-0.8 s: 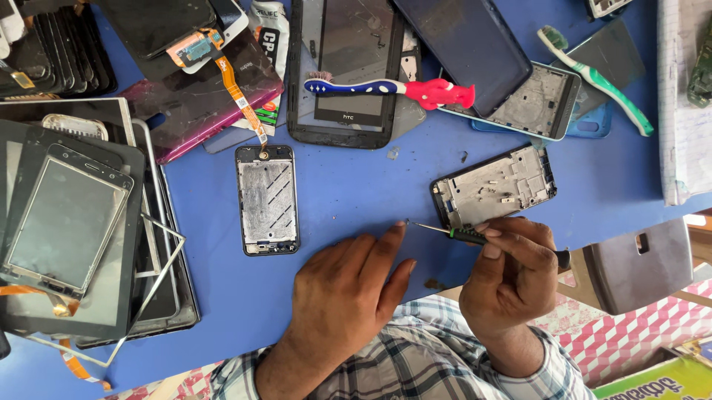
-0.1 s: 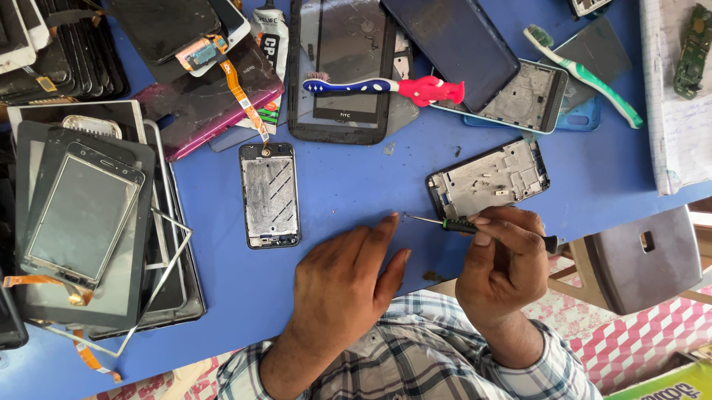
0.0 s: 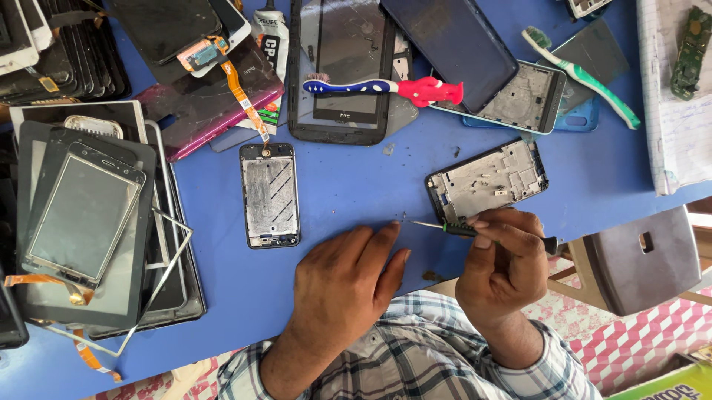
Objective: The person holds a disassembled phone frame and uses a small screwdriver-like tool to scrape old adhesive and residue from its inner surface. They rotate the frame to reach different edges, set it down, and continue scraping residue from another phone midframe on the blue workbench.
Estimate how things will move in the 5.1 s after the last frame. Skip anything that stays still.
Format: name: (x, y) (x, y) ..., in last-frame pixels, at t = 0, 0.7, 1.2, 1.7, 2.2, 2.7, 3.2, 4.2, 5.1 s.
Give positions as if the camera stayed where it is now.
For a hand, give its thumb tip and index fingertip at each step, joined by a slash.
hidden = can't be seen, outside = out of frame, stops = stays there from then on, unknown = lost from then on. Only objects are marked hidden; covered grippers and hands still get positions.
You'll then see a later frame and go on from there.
right hand: (485, 227)/(486, 224) (479, 221)/(477, 222) (483, 219)/(483, 217) (480, 214)/(479, 216) (477, 214)/(475, 215) stops

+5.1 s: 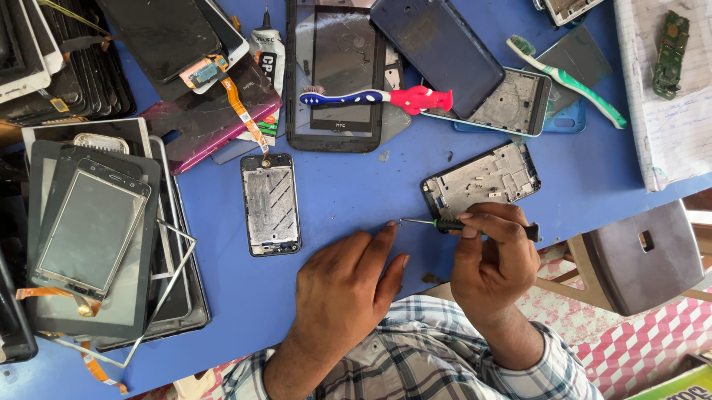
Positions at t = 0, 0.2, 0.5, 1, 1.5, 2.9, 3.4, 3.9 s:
small black and green screwdriver: (467, 227) (465, 227) (467, 227) (467, 230) (466, 231) (468, 234) (488, 226) (472, 202)
left hand: (404, 258)/(390, 229) (407, 258)/(394, 228) (407, 257)/(394, 226) (407, 256)/(393, 224) (406, 256)/(390, 228) (407, 261)/(398, 238) (392, 258)/(387, 241) (335, 244)/(328, 234)
right hand: (472, 217)/(470, 217) (470, 218)/(467, 219) (473, 219)/(471, 219) (473, 220)/(471, 223) (473, 221)/(471, 224) (478, 225)/(474, 223) (510, 235)/(528, 218) (492, 212)/(505, 204)

